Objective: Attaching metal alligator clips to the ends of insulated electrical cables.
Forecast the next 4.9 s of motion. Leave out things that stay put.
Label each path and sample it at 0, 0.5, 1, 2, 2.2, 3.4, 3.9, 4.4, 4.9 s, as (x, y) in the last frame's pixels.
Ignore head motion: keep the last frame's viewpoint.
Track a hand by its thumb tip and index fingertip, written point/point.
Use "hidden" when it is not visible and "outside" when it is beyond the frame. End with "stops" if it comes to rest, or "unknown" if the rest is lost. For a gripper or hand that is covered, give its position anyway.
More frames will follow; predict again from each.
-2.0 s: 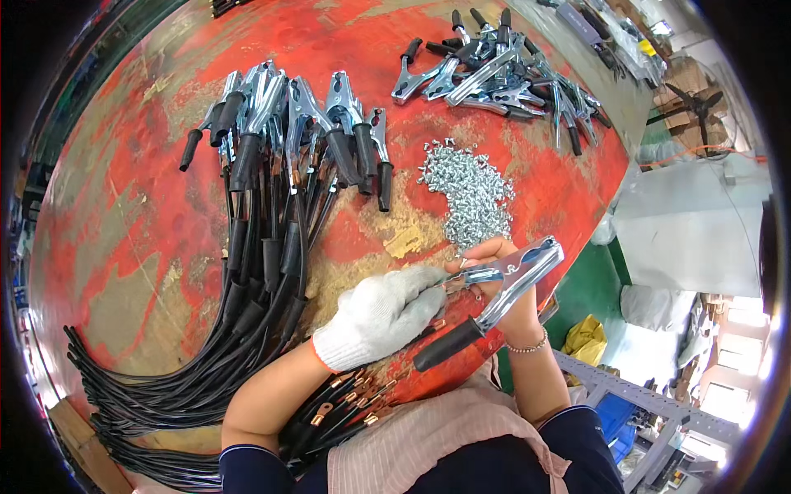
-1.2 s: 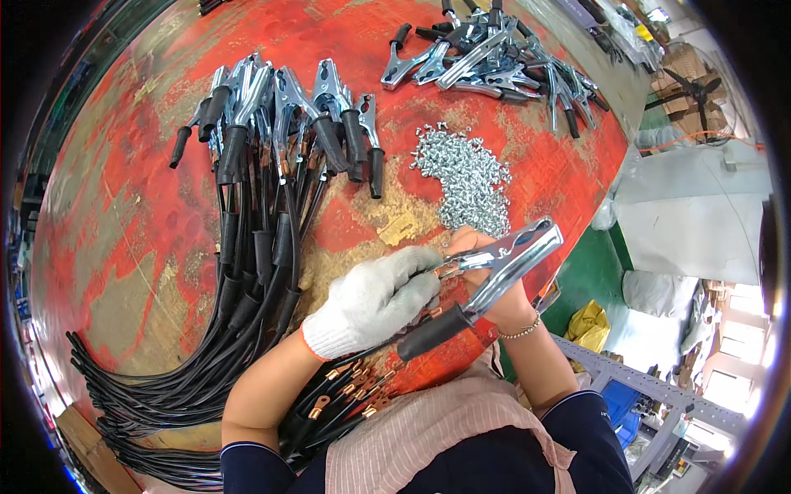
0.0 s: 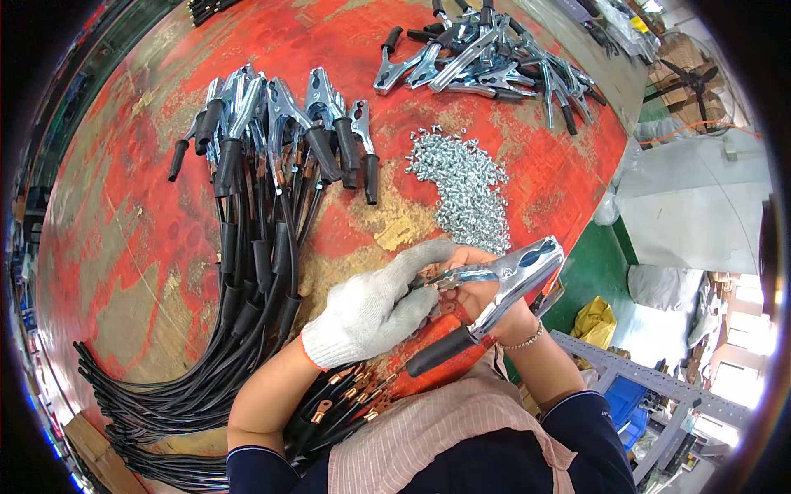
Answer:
metal alligator clip with black grip: (504, 287) (500, 282) (506, 277) (473, 236) (473, 234) (466, 226) (463, 227) (274, 126) hidden
metal alligator clip with black grip: (556, 91) (556, 91) (556, 91) (556, 91) (556, 91) (556, 91) (556, 91) (556, 91) (564, 109)
black cable with copper lug: (426, 283) (425, 279) (421, 274) (414, 264) (414, 263) (409, 256) (409, 257) (271, 193) hidden
left hand: (421, 296)/(434, 247) (421, 294)/(434, 246) (414, 288)/(438, 248) (414, 278)/(413, 248) (412, 277)/(413, 250) (411, 272)/(409, 243) (403, 270)/(405, 237) (285, 195)/(258, 166) (361, 300)/(347, 275)
right hand: (456, 279)/(445, 271) (460, 276)/(457, 273) (473, 268)/(455, 262) (437, 262)/(444, 251) (430, 262)/(435, 249) (444, 270)/(435, 252) (434, 275)/(427, 254) (534, 127)/(564, 104) (556, 109)/(552, 103)

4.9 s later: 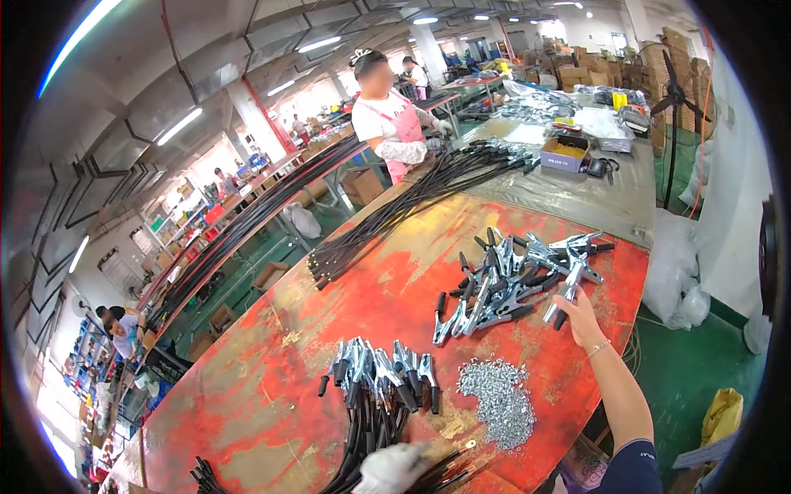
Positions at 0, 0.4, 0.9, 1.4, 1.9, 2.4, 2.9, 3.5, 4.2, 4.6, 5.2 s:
metal alligator clip with black grip: (569, 290) (539, 387) (526, 415) (528, 416) (524, 422) (519, 418) (524, 425) (487, 443) (484, 440) (485, 441) (497, 435)
black cable with copper lug: hidden (449, 448) (437, 432) (446, 431) (445, 432) (448, 434) (459, 445) (461, 447) (459, 448) (459, 447) (466, 438)
left hand: (429, 462)/(423, 449) (444, 459)/(434, 448) (434, 442)/(437, 444) (444, 438)/(447, 435) (448, 439)/(452, 438) (450, 438)/(456, 442) (457, 450)/(460, 449) (461, 455)/(456, 461) (460, 455)/(457, 456) (460, 453)/(458, 455) (462, 447)/(467, 438)
right hand: (558, 298)/(561, 290) (543, 378)/(529, 369) (543, 393)/(524, 393) (547, 396)/(529, 393) (547, 398)/(531, 394) (548, 398)/(531, 387) (537, 422)/(546, 393) (478, 461)/(497, 424) (474, 463)/(494, 423) (491, 448)/(493, 423) (499, 427)/(497, 402)

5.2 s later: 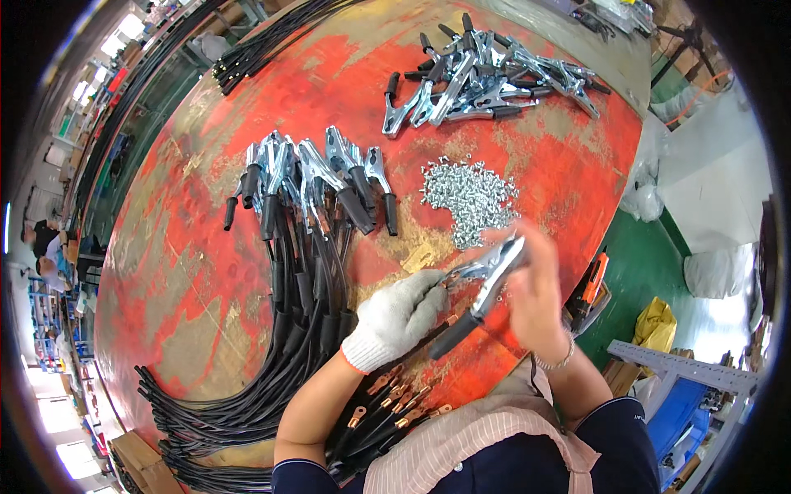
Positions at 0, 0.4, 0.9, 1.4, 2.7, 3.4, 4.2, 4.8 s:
metal alligator clip with black grip: (488, 279) (483, 268) (486, 273) (498, 292) (462, 247) stops
black cable with copper lug: (441, 280) (441, 275) (442, 284) (446, 295) (432, 275) stops
left hand: (438, 295)/(441, 280) (438, 291)/(442, 280) (436, 296)/(441, 289) (444, 309)/(449, 293) (434, 291)/(439, 263) stops
right hand: (513, 271)/(507, 228) (431, 208)/(425, 202) (439, 214)/(441, 208) (481, 279)/(473, 283) (487, 275)/(491, 262) (443, 272)/(442, 263) stops

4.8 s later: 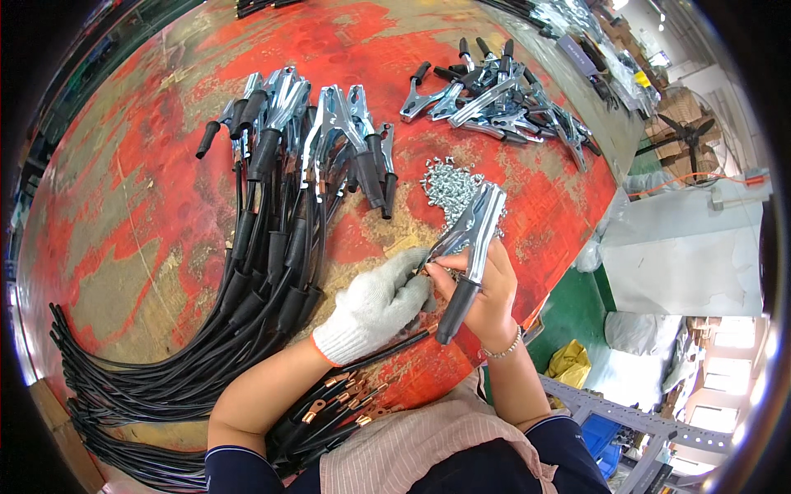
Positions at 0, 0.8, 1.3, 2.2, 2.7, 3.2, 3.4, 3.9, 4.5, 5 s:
metal alligator clip with black grip: (473, 245) (473, 242) (459, 244) (347, 146) stops
metal alligator clip with black grip: (481, 103) (481, 103) (481, 103) (534, 80) (507, 267) (510, 294) (508, 296) (507, 297) (470, 269) (488, 271)
black cable with copper lug: hidden hidden hidden (384, 310) (377, 267) (425, 295) (423, 295) (429, 296) (424, 270) (431, 269)
left hand: (423, 281)/(423, 257) (420, 283)/(422, 256) (415, 280)/(418, 254) (381, 320)/(369, 305) (377, 283)/(374, 271) (431, 309)/(411, 311) (433, 307)/(411, 306) (431, 307)/(411, 307) (427, 279)/(427, 284) (431, 281)/(430, 293)
right hand: (431, 271)/(443, 258) (439, 287)/(440, 268) (440, 289)/(441, 271) (543, 91)/(549, 77) (536, 257)/(520, 231) (525, 292)/(514, 254) (522, 295)/(512, 255) (524, 299)/(510, 259) (457, 164)/(456, 158) (466, 179)/(466, 180)

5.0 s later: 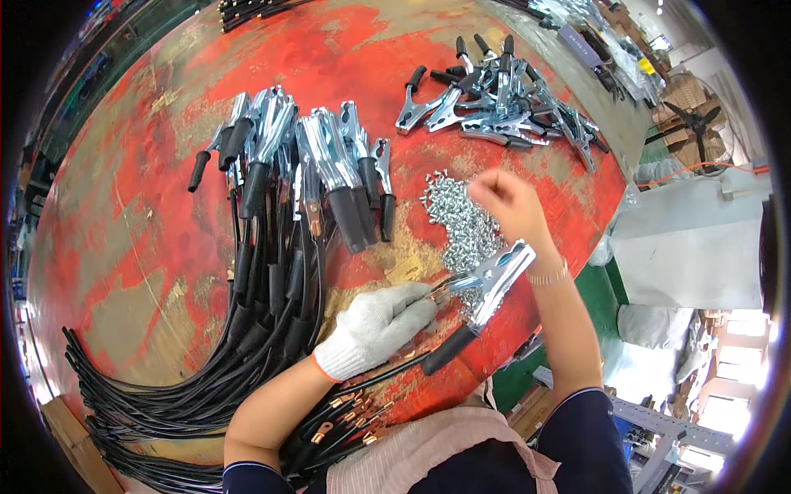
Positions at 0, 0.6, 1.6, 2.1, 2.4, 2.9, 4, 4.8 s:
metal alligator clip with black grip: (489, 294) (506, 327) (423, 239) (459, 260) (473, 267) (474, 268) (469, 264) (465, 263)
black cable with copper lug: (431, 293) (446, 324) (402, 270) (417, 296) (424, 297) (422, 299) stops
left hand: (431, 306)/(432, 316) (446, 336)/(445, 326) (403, 276)/(419, 269) (420, 304)/(429, 280) (427, 309)/(430, 281) (427, 310)/(428, 285) (423, 304)/(427, 283) (421, 309)/(421, 279)
right hand: (466, 194)/(467, 194) (460, 302)/(459, 302) (458, 301)/(461, 296) (458, 299)/(462, 291) (440, 296)/(447, 286) (437, 296)/(446, 288) (431, 294)/(441, 282) (439, 306)/(439, 291)

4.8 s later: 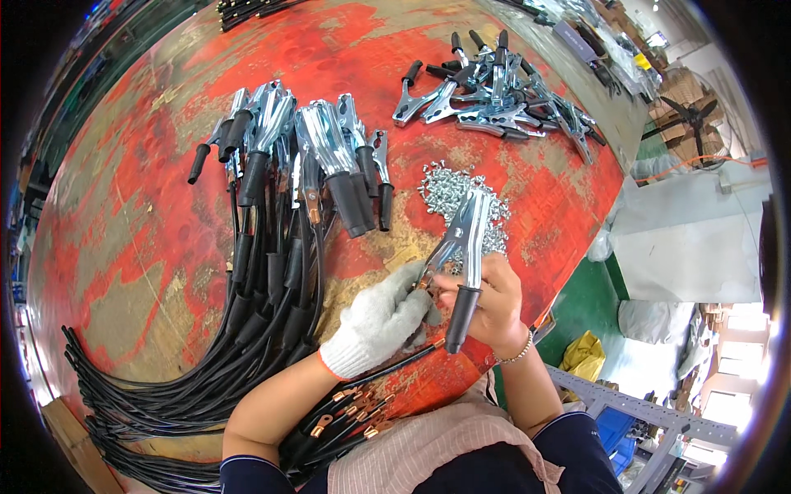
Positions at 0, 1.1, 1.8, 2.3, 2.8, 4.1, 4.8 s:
metal alligator clip with black grip: (466, 253) (348, 166) stops
metal alligator clip with black grip: (506, 115) (515, 121) (600, 290) (544, 295) (529, 294) (511, 318) (494, 307)
black cable with copper lug: hidden hidden (383, 322) (366, 326) (351, 304) (425, 310) (430, 301)
left hand: (423, 297)/(422, 268) (237, 243)/(211, 208) (375, 334)/(361, 326) (363, 353)/(351, 323) (345, 327)/(345, 314) (424, 324)/(413, 322) (419, 316)/(421, 296)
right hand: (441, 294)/(440, 277) (509, 131)/(514, 119) (606, 271)/(592, 253) (557, 268)/(536, 240) (547, 278)/(528, 247) (514, 321)/(507, 276) (508, 308)/(498, 269)

